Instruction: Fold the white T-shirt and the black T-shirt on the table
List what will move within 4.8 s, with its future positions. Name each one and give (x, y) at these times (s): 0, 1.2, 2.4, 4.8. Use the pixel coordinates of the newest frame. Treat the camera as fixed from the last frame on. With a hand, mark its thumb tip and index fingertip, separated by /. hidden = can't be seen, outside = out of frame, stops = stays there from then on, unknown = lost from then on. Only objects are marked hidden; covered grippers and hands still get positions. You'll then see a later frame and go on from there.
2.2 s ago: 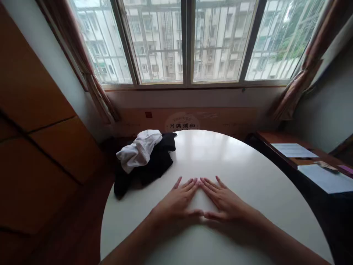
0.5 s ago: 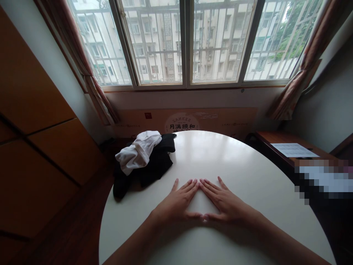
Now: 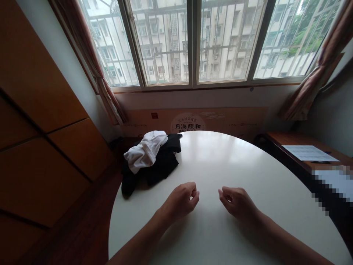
white T-shirt: (146, 151) (178, 143) hidden (208, 171)
left hand: (197, 194)/(193, 200) (176, 127)/(177, 129) unknown
right hand: (220, 192)/(232, 203) (217, 185)/(226, 191) unknown

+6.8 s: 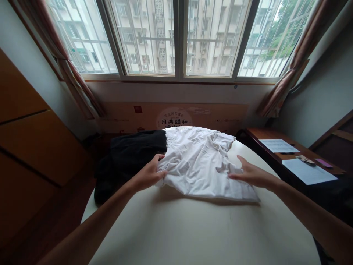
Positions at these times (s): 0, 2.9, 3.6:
white T-shirt: (200, 166) (191, 194) (189, 197)
left hand: (171, 172)/(167, 159) (136, 146)/(126, 132) (148, 155)/(148, 150)

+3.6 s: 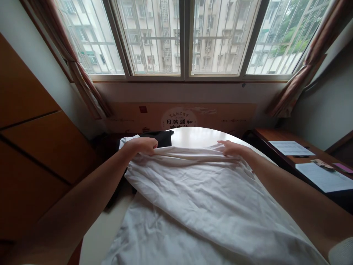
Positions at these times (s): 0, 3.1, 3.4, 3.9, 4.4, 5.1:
white T-shirt: (196, 202) (197, 205) (194, 198) (191, 192) (192, 192) (194, 192)
left hand: (154, 157)/(154, 152) (155, 206)/(162, 198) (169, 148)/(167, 140) (161, 135)/(159, 133) unknown
right hand: (226, 154)/(218, 142) (246, 188)/(242, 185) (211, 152)/(213, 145) unknown

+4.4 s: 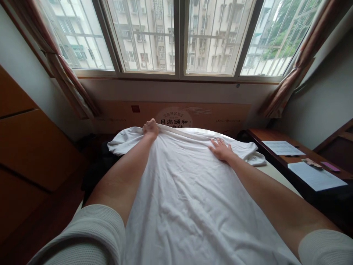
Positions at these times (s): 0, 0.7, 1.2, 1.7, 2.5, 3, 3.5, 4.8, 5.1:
white T-shirt: (188, 199) (191, 200) (191, 200) (180, 201) (179, 206) (182, 209) (184, 208) (188, 198) (191, 191)

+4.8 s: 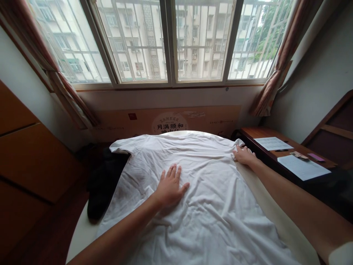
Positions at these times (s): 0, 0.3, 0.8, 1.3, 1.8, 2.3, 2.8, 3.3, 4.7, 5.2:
white T-shirt: (185, 195) (188, 188) (188, 188) (188, 188) (188, 188) (188, 188) (186, 190) (186, 191) (189, 194) (184, 194)
left hand: (188, 184)/(181, 168) (187, 171)/(179, 158) (176, 147)/(171, 142) (180, 142)/(179, 137) (186, 149)/(184, 141) (175, 151)/(169, 145) (156, 141)/(151, 139) (125, 143)/(121, 145) (145, 227)/(148, 202) (145, 227)/(149, 202)
right hand: (234, 150)/(239, 146) (217, 145)/(221, 137) (206, 144)/(209, 139) (188, 145)/(190, 139) (186, 142)/(189, 138) (208, 142)/(212, 139) (195, 146)/(197, 141) (225, 143)/(228, 140) (249, 152)/(250, 153) (245, 151)/(245, 149)

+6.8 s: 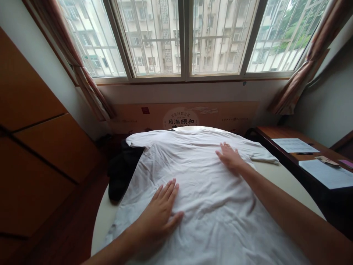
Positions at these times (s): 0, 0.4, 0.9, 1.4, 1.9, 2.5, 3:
left hand: (181, 210)/(181, 184) (189, 150)/(183, 143) (188, 140)/(185, 135) (193, 149)/(190, 143) (180, 182)/(181, 170) (169, 194)/(169, 178) unknown
right hand: (219, 151)/(223, 144) (207, 153)/(211, 146) (211, 142)/(215, 137) (221, 141)/(226, 136) (221, 155)/(222, 148) (265, 149)/(271, 151) (249, 139)/(251, 137)

